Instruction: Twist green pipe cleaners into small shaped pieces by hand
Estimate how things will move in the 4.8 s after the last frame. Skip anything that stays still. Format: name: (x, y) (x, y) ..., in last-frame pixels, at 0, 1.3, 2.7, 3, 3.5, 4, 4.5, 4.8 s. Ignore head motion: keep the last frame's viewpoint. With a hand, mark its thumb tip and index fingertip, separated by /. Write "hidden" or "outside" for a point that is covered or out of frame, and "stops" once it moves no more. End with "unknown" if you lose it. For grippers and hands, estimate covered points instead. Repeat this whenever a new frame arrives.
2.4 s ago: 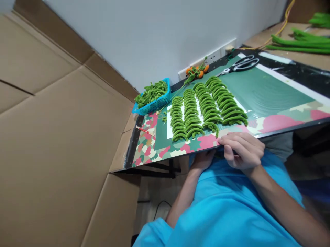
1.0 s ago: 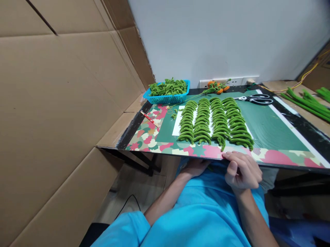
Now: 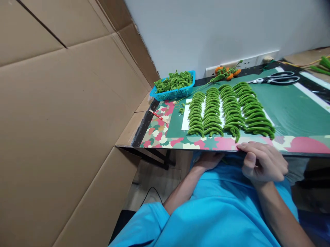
right hand: (247, 151)/(241, 148) (244, 150)/(240, 149) (243, 150)/(238, 148) stops

